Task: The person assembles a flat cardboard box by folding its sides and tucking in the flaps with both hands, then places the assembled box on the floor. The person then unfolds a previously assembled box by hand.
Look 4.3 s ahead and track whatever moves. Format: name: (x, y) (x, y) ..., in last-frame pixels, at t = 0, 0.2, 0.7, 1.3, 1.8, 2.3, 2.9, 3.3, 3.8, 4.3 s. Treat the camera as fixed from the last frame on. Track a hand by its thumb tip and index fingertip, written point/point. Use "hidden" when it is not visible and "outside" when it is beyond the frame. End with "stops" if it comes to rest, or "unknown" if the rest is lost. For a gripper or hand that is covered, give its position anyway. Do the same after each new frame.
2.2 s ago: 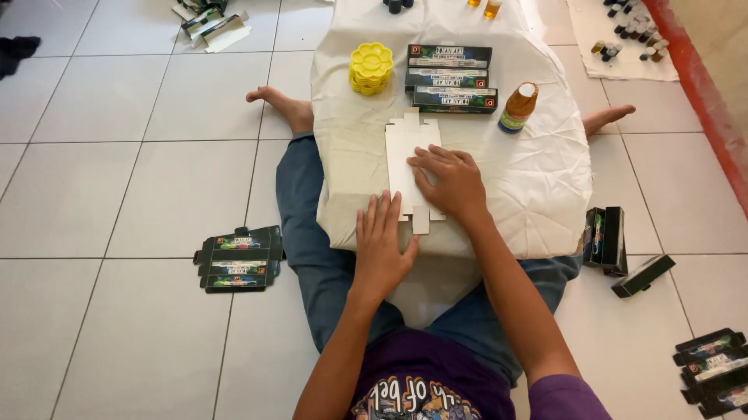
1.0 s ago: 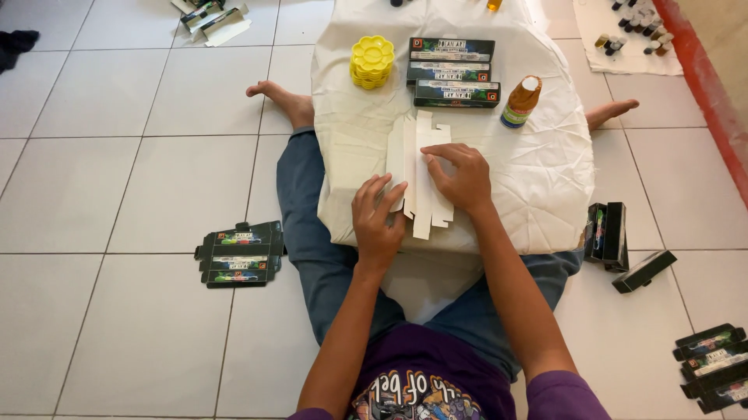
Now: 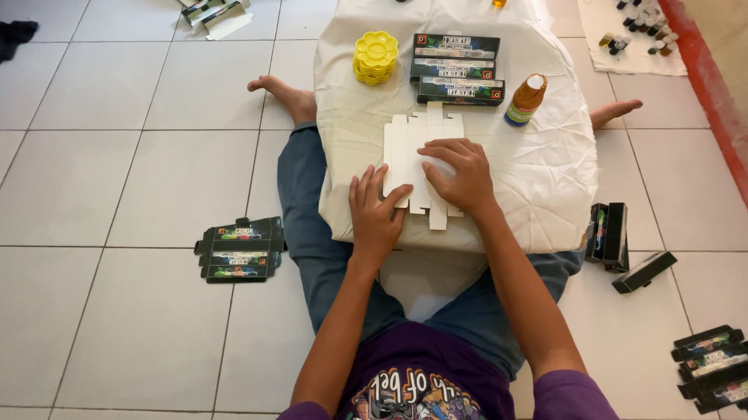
left hand: (404, 199)/(412, 188) (401, 200)/(413, 188) (381, 188)/(394, 161) (386, 157)/(387, 139) (382, 136)/(387, 132) (385, 138)/(388, 134) (385, 136)/(387, 131) (393, 137)/(392, 126) (398, 139)/(395, 124) (399, 146)/(399, 131)
right hand: (424, 164)/(420, 153) (416, 173)/(410, 154) (418, 174)/(410, 159) (417, 174)/(409, 158) (416, 173)/(408, 159) (413, 169)/(409, 147) (410, 158)/(405, 144) (410, 158)/(404, 145) (410, 157)/(403, 142) (408, 158)/(402, 149)

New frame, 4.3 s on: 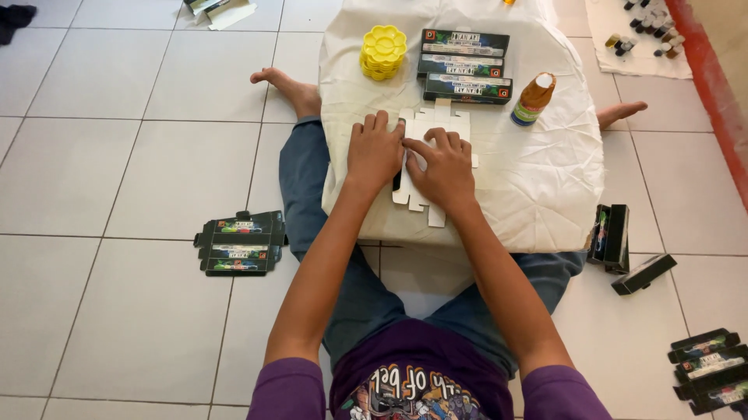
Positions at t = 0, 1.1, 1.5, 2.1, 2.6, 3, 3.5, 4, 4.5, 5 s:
left hand: (402, 142)/(402, 126) (403, 169)/(398, 143) (406, 182)/(396, 150) (417, 199)/(396, 165) (416, 219)/(395, 179) (417, 227)/(395, 188) (414, 169)/(399, 144) (419, 126)/(398, 117) (405, 136)/(400, 121) (396, 134)/(395, 129)

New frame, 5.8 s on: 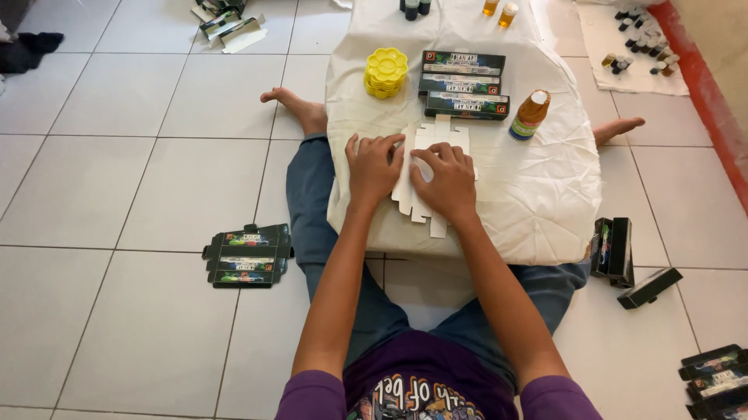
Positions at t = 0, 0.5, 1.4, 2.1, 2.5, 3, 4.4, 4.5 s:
left hand: (403, 148)/(403, 139) (409, 154)/(405, 137) (405, 150)/(402, 140) (406, 153)/(402, 146) (406, 153)/(405, 139) (407, 157)/(404, 136) (404, 171)/(401, 149) (405, 177)/(401, 154)

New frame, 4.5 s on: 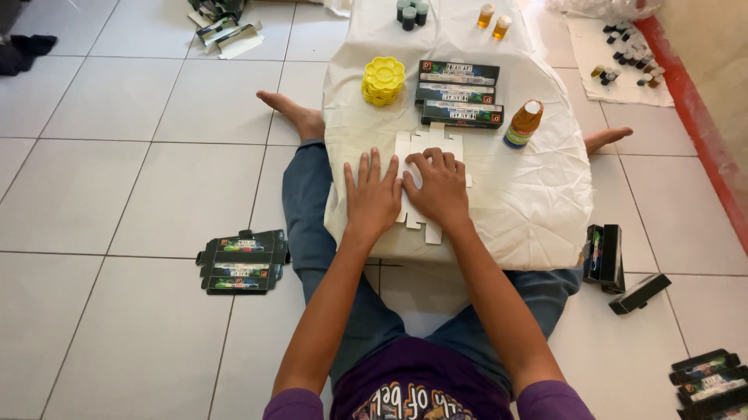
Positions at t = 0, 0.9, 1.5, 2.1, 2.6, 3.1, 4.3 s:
left hand: (399, 182)/(396, 159) (414, 239)/(390, 200) (417, 251)/(393, 213) (424, 210)/(396, 182) (426, 176)/(397, 158) (420, 154)/(396, 143) (420, 246)/(391, 210)

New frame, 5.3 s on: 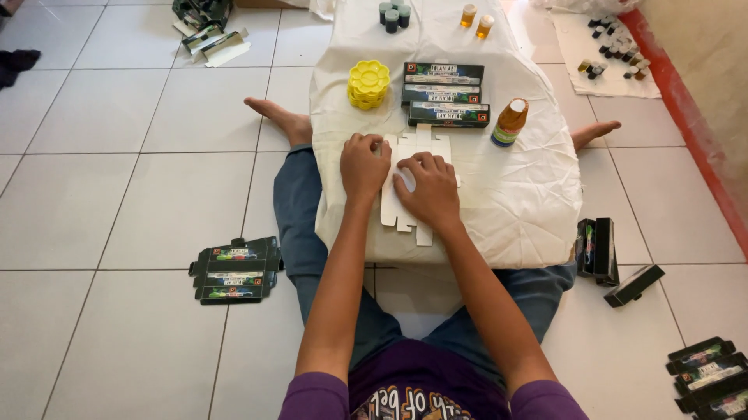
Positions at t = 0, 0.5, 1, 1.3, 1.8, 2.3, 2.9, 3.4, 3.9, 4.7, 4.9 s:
left hand: (386, 145)/(381, 143) (391, 151)/(381, 142) (393, 146)/(381, 127) (381, 139)/(372, 121) (384, 140)/(376, 132) (395, 145)/(393, 140) (396, 144)/(399, 139) (410, 147)/(409, 140) (413, 150)/(412, 143) (410, 150)/(409, 147) (414, 153)/(413, 149)
right hand: (397, 176)/(401, 168) (442, 142)/(429, 144) (441, 151)/(451, 142) (442, 148)/(446, 139) (437, 154)/(447, 128) (434, 154)/(435, 143) (442, 151)/(443, 140) (439, 150)/(440, 139) (440, 150)/(442, 139) (435, 152)/(430, 144) (436, 152)/(430, 144)

